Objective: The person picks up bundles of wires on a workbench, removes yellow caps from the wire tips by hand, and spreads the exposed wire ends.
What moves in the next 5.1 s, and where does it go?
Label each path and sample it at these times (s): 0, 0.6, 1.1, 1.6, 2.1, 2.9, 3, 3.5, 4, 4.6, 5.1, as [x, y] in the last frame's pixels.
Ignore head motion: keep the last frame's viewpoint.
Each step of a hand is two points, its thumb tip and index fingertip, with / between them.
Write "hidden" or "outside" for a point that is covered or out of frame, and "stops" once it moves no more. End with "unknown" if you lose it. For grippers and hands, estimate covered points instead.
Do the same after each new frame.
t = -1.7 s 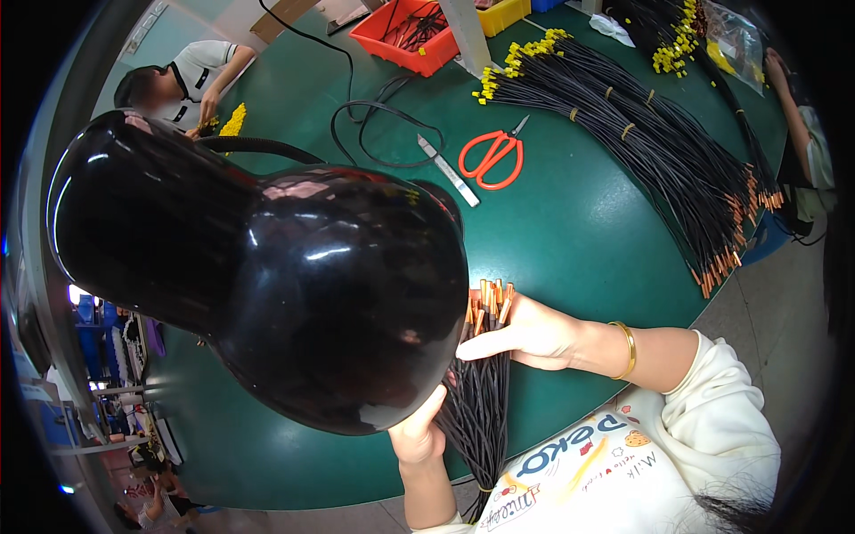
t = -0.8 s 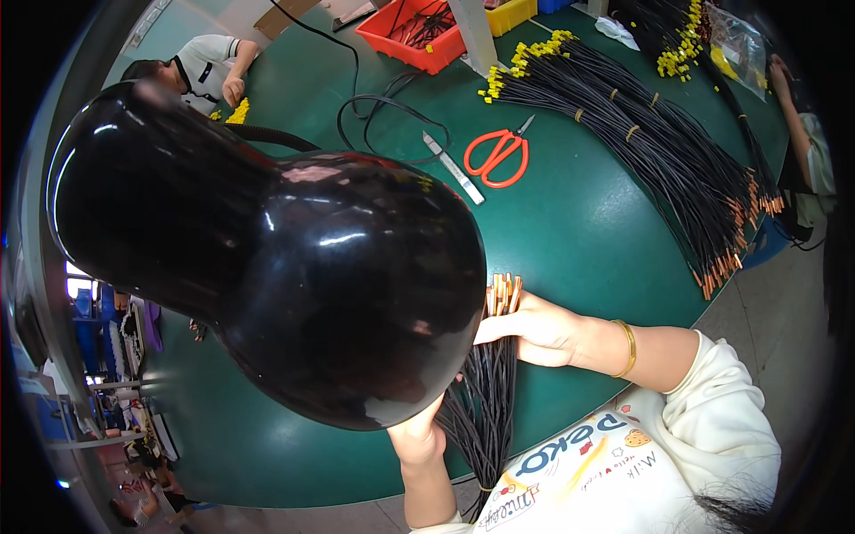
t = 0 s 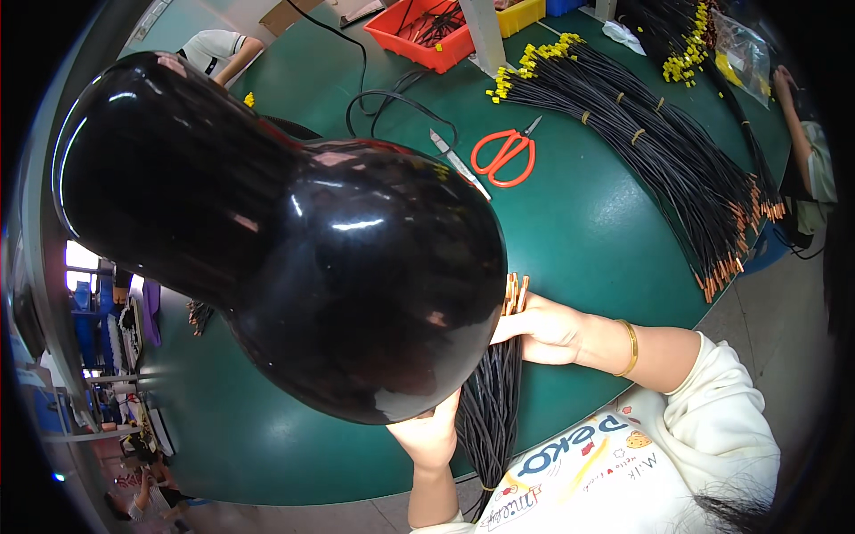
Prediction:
black wire bundle with copper tips and yellow caps: [493, 407] [494, 416] [480, 409] [426, 406] [459, 389] [462, 401] [461, 401] [479, 400] [482, 399] [483, 399] [490, 399]
left hand: [454, 378]/[424, 355] [455, 375]/[406, 352] [489, 411]/[442, 379] [440, 417]/[442, 390] [455, 371]/[442, 336] [431, 385]/[425, 348] [434, 383]/[427, 347] [457, 382]/[449, 350] [448, 377]/[439, 347] [451, 378]/[438, 344] [452, 370]/[434, 347]
right hand: [486, 338]/[457, 315] [494, 346]/[451, 312] [503, 402]/[431, 329] [464, 385]/[437, 350] [470, 329]/[449, 294] [479, 346]/[448, 321] [478, 344]/[449, 320] [472, 343]/[475, 333] [473, 350]/[456, 314] [475, 343]/[456, 310] [478, 339]/[460, 310]

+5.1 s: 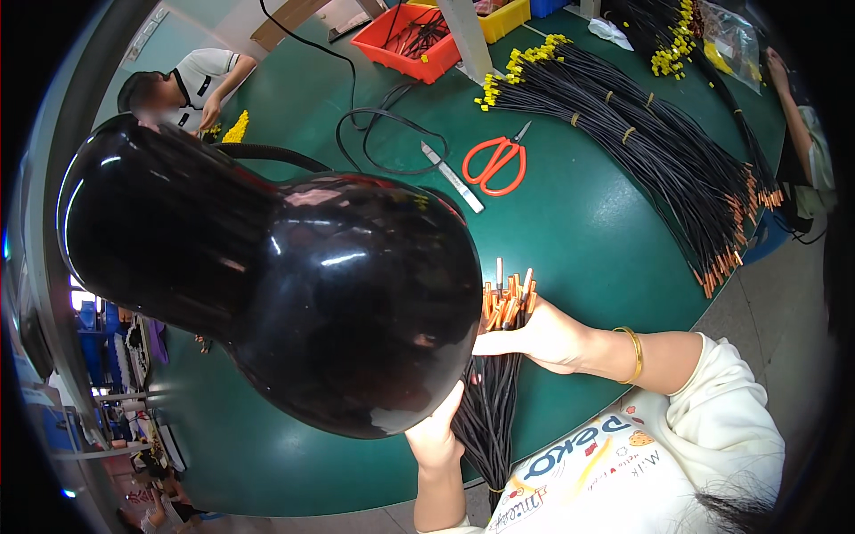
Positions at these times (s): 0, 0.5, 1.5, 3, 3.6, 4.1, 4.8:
black wire bundle with copper tips and yellow caps: [490, 407] [490, 408] [491, 408] [494, 405] [493, 408] [493, 408] [428, 409]
left hand: [452, 380]/[434, 358] [447, 381]/[430, 360] [461, 380]/[445, 360] [447, 380]/[438, 361] [438, 386]/[437, 362] [469, 392]/[413, 359] [437, 412]/[452, 381]
right hand: [474, 350]/[456, 322] [479, 350]/[453, 298] [477, 351]/[454, 309] [477, 347]/[460, 303] [480, 350]/[458, 300] [486, 337]/[469, 289] [475, 388]/[455, 268]

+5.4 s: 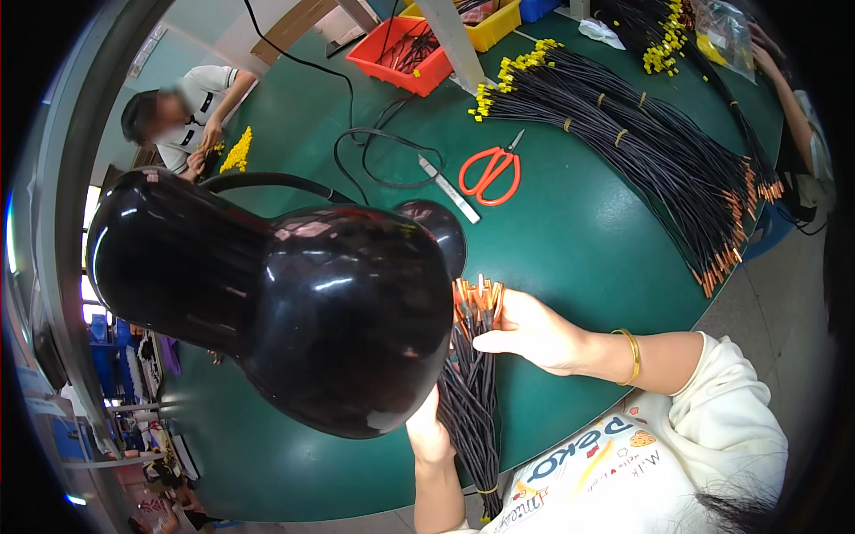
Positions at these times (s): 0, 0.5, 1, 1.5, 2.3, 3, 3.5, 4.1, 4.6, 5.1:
black wire bundle with copper tips and yellow caps: [470, 407] [466, 414] [475, 416] [475, 415] [487, 416] [490, 415] [488, 418] [494, 420] [298, 476] [253, 462]
left hand: [417, 378]/[439, 352] [403, 393]/[425, 365] [461, 396]/[439, 366] [449, 394]/[434, 364] [462, 387]/[445, 363] [448, 385]/[450, 364] [435, 388]/[459, 374] [468, 400]/[459, 372] [322, 483]/[308, 477] [267, 352]/[244, 330]
right hand: [476, 344]/[452, 302] [494, 350]/[459, 313] [471, 366]/[455, 329] [480, 346]/[453, 313] [474, 348]/[456, 315] [477, 354]/[456, 305] [475, 358]/[448, 308] [479, 350]/[454, 313] [471, 370]/[437, 325] [484, 356]/[462, 334]

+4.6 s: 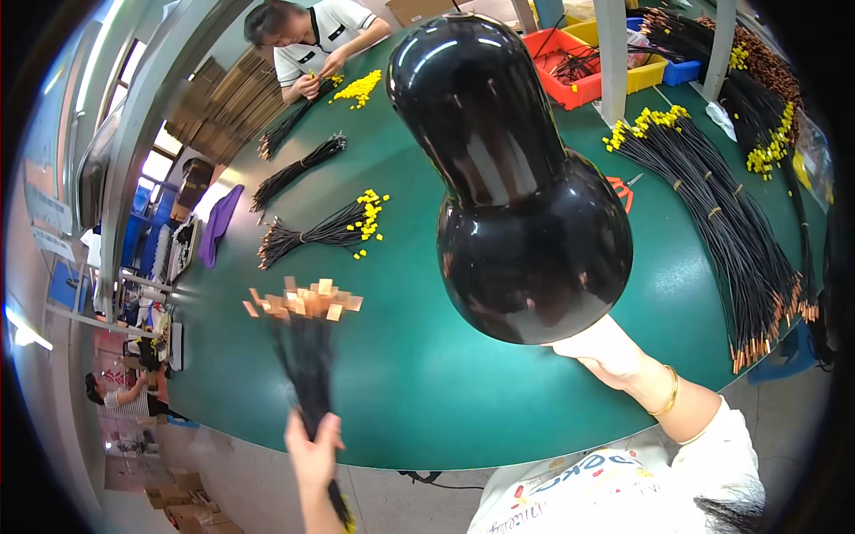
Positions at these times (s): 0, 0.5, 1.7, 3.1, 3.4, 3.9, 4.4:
black wire bundle with copper tips and yellow caps: [313, 394] [266, 360] stops
black wire bundle with yellow caps: [325, 231] [325, 231] [241, 475] [534, 387] [539, 395] [543, 400] [542, 390]
left hand: [338, 409]/[324, 398] [333, 263]/[321, 232] [227, 478]/[233, 424] [567, 356]/[565, 352] [555, 417]/[580, 373] [562, 395]/[543, 365] [561, 340]/[561, 322]
right hand: [572, 346]/[554, 295] [580, 340]/[566, 313] [552, 355]/[535, 342] [574, 329]/[564, 290] [572, 334]/[548, 294] [562, 360]/[550, 299] [573, 325]/[568, 308]

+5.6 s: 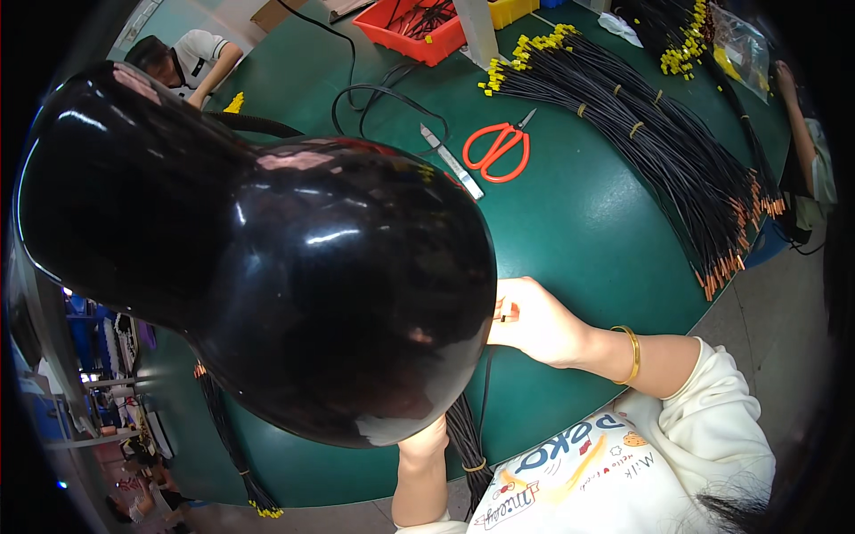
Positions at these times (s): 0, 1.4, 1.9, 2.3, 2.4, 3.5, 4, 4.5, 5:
black wire bundle with yellow caps: [462, 425] [478, 421] [472, 421] [475, 421] [476, 421] [471, 421] [473, 421] [479, 420] [481, 419]
left hand: [445, 365]/[423, 351] [471, 356]/[457, 344] [446, 360]/[431, 354] [478, 366]/[458, 346] [478, 368]/[458, 344] [447, 362]/[430, 354] [444, 360]/[431, 359] [474, 362]/[458, 352] [471, 358]/[453, 341]
right hand: [465, 334]/[445, 321] [463, 353]/[450, 335] [465, 341]/[458, 336] [461, 353]/[469, 343] [461, 354]/[471, 344] [468, 343]/[446, 319] [463, 340]/[451, 328] [468, 333]/[455, 324] [464, 357]/[461, 340]

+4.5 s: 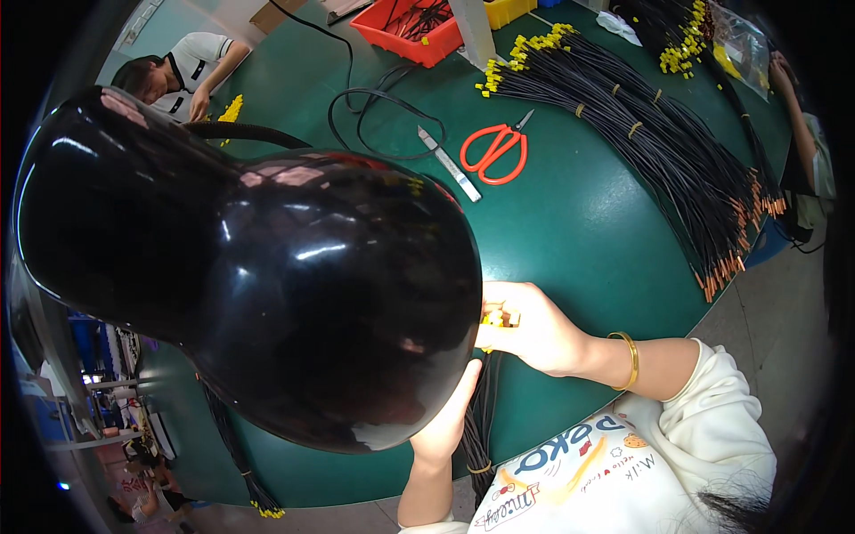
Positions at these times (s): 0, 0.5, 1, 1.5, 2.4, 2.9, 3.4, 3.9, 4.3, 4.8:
left hand: [473, 365]/[456, 355] [469, 362]/[451, 344] [455, 364]/[445, 354] [452, 364]/[439, 358] [447, 367]/[438, 358] [461, 367]/[447, 357] [444, 367]/[432, 358] [448, 365]/[434, 357] [461, 364]/[447, 355] [461, 364]/[448, 349]
right hand: [465, 338]/[453, 328] [462, 361]/[459, 344] [463, 346]/[454, 333] [461, 368]/[455, 343] [466, 357]/[466, 338] [465, 355]/[468, 341] [461, 362]/[455, 340] [466, 345]/[453, 332] [466, 358]/[457, 338] [468, 355]/[451, 329]

